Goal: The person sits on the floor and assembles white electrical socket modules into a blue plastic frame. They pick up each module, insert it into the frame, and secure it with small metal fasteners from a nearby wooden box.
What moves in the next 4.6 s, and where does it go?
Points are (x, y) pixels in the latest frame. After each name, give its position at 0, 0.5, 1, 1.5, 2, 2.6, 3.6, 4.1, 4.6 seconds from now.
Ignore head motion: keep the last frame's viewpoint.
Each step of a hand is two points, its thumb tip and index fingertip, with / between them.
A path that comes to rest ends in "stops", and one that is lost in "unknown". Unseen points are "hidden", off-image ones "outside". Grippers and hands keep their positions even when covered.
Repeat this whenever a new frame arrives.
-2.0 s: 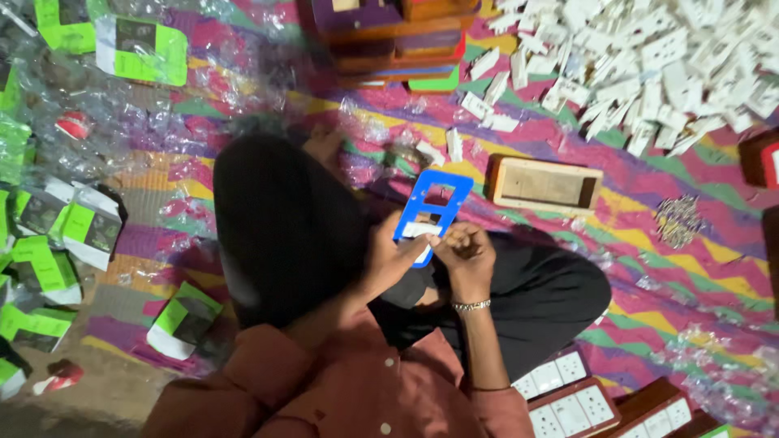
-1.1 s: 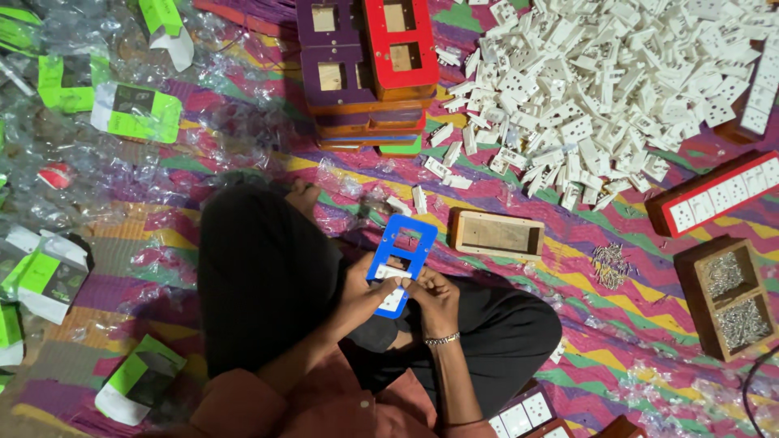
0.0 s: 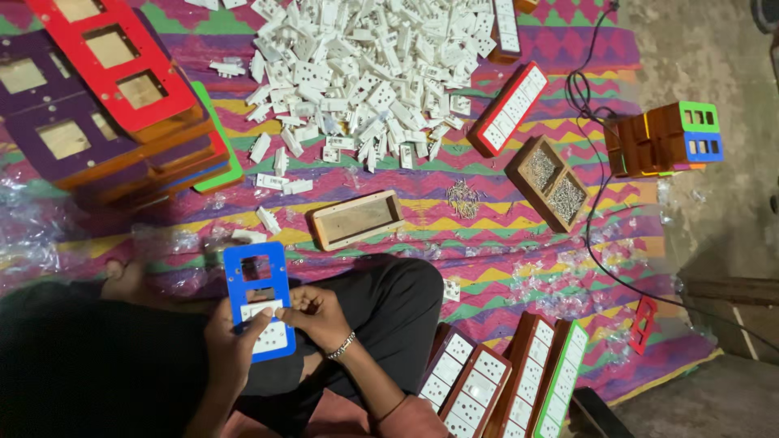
blue plastic switchboard frame with white modules: (259, 301) (282, 291) (293, 281) (259, 277) (256, 281) (255, 268) (298, 277) stops
left hand: (268, 310)/(263, 297) (284, 302)/(268, 279) (289, 323)/(283, 288) (263, 315)/(254, 280) (260, 315)/(247, 285) (251, 307)/(246, 278) (267, 294)/(286, 283) (267, 289)/(285, 280) (271, 287)/(286, 272)
right hand: (280, 311)/(281, 305) (296, 299)/(299, 298) (310, 291)/(308, 298) (475, 206)/(477, 201) (454, 192)/(462, 197) (456, 184)/(458, 184) (299, 277)/(297, 273) stops

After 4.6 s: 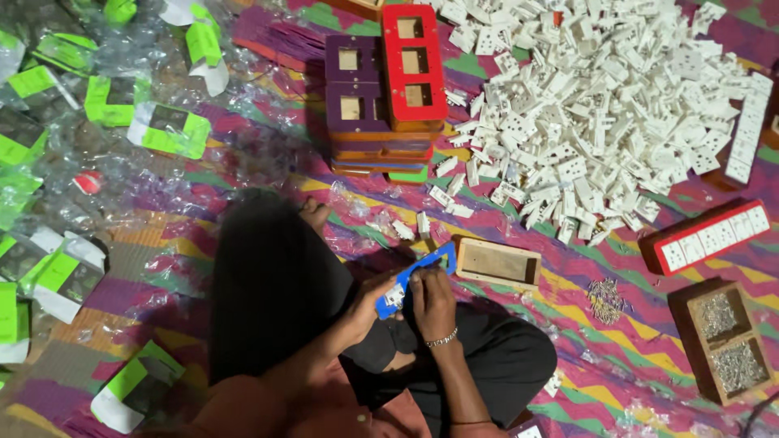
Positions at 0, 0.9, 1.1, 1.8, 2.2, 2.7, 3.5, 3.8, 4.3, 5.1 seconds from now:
blue plastic switchboard frame with white modules: (415, 280) (414, 279) (414, 279) (414, 278) (414, 279) (413, 281) (408, 281) (400, 281) stops
left hand: (391, 280)/(406, 274) (391, 276)/(405, 275) (393, 277)/(406, 275) (393, 276)/(406, 271) (394, 277)/(406, 271) (392, 277)/(404, 271) (386, 279)/(397, 267) (379, 275)/(391, 262) (378, 269)/(398, 261) (377, 268)/(391, 260)
right hand: (417, 278)/(418, 275) (413, 276)/(417, 275) (414, 277)/(419, 277) (414, 277)/(416, 273) (414, 277)/(419, 277) (413, 276)/(418, 277) (408, 282)/(412, 278) (399, 283)/(405, 281) (396, 279)/(400, 278) (397, 280)/(404, 283)

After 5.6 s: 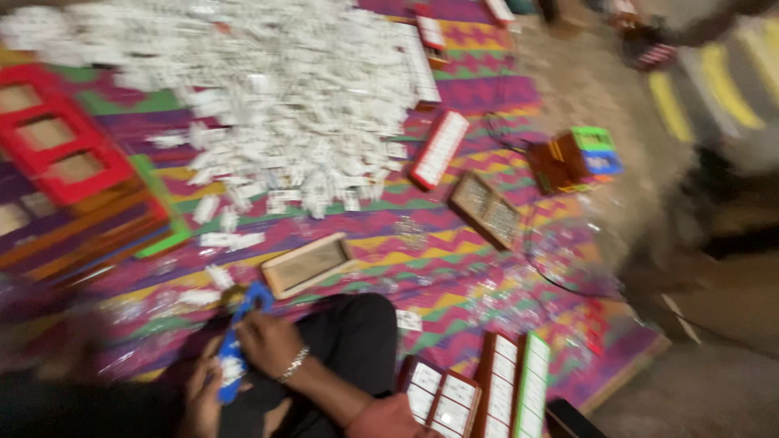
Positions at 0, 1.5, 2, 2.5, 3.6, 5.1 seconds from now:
blue plastic switchboard frame with white modules: (241, 341) (252, 334) (253, 335) (250, 334) (255, 337) (254, 315)
left hand: (218, 356)/(223, 323) (230, 353)/(233, 333) (229, 354)/(239, 336) (226, 355)/(237, 337) (230, 360)/(240, 341) (250, 371)/(204, 320)
right hand: (236, 329)/(246, 330) (250, 334)/(260, 333) (244, 334)/(252, 330) (245, 337)/(252, 331) (247, 333)/(258, 334) (256, 324)/(247, 331)

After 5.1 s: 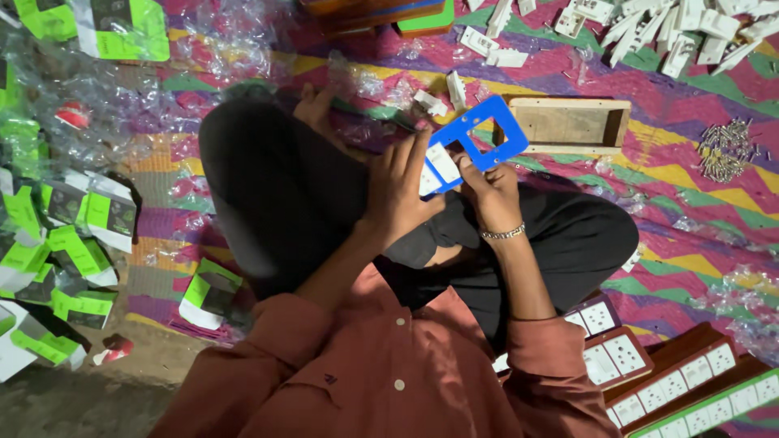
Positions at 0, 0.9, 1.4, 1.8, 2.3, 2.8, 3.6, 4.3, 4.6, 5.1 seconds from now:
blue plastic switchboard frame with white modules: (469, 148) (468, 197) (468, 197) (470, 197) (474, 196) (436, 129) (443, 132) (452, 158) (456, 158) (441, 177)
white switch module: (622, 47) (622, 47) (619, 47) (550, 147) (477, 166) (482, 163) (490, 158) (452, 162) (451, 165) (446, 180)
left hand: (439, 198)/(426, 130) (450, 200)/(454, 163) (450, 190)/(450, 168) (459, 197)/(453, 167) (462, 195)/(455, 164) (403, 141)/(398, 129) (407, 135)/(405, 126) (426, 152)/(422, 138) (439, 161)/(425, 139) (445, 180)/(424, 178)
right hand: (465, 159)/(453, 160) (644, 102)/(651, 97) (615, 63)/(623, 66) (552, 168)/(551, 167) (534, 193)/(538, 181) (471, 181)/(468, 167) (500, 167)/(510, 151) (458, 167)/(470, 154) (465, 163)/(470, 159) (470, 175)/(485, 175)

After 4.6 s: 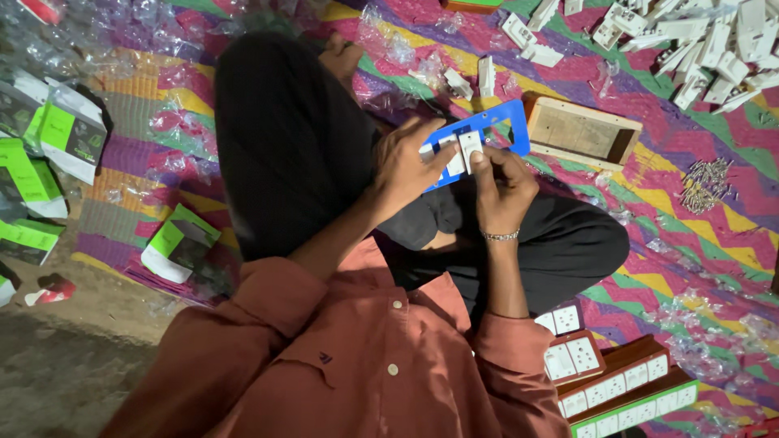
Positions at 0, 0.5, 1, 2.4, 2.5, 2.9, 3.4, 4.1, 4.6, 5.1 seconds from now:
blue plastic switchboard frame with white modules: (471, 146) (453, 162) (461, 187) (470, 191) (470, 191) (474, 193) (484, 193) (481, 189) stops
white switch module: (471, 151) (464, 166) (470, 187) (477, 191) stops
left hand: (455, 145)/(445, 120) (457, 166)/(435, 160) (456, 203)/(462, 153) (457, 211)/(464, 171) (459, 210)/(467, 170) (465, 212)/(469, 172) (468, 218)/(479, 172) (468, 214)/(476, 170) stops
right hand: (479, 153)/(483, 149) (483, 166)/(496, 168) (690, 198)/(697, 191) (695, 191)/(695, 194) (707, 198)/(709, 193) (667, 195)/(672, 192) (509, 196)/(505, 199) (509, 210)/(509, 214) (524, 180)/(520, 188) (524, 179)/(519, 185)

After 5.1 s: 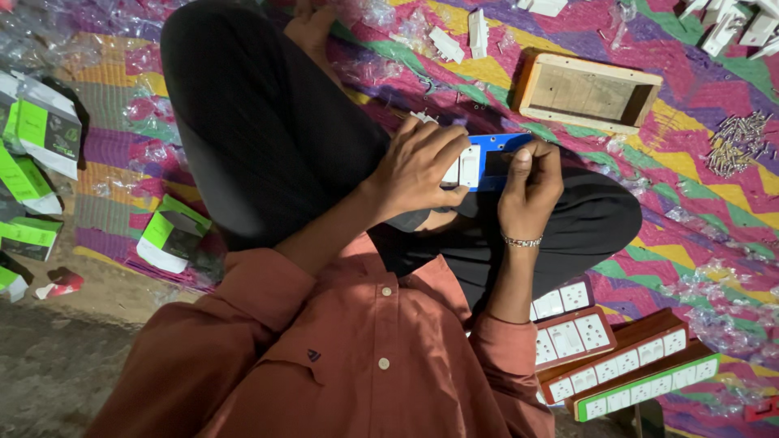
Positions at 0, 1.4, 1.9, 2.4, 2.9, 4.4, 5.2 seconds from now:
blue plastic switchboard frame with white modules: (475, 163) (458, 182) (459, 177) (455, 175) (459, 174) (483, 163) (460, 162)
white switch module: (470, 165) (450, 183) (451, 186) (449, 185) (454, 175) (479, 166) (459, 164)
left hand: (462, 185)/(464, 142) (448, 197)/(455, 152) (454, 204)/(457, 168) (446, 203)/(462, 166) (455, 198)/(455, 121) (451, 200)/(482, 149) (431, 193)/(458, 151)
right hand: (524, 149)/(520, 155) (510, 186)/(510, 180) (506, 181)/(504, 176) (508, 178)/(505, 172) (515, 174)/(512, 167) (542, 158)/(543, 152) (729, 146)/(736, 141)

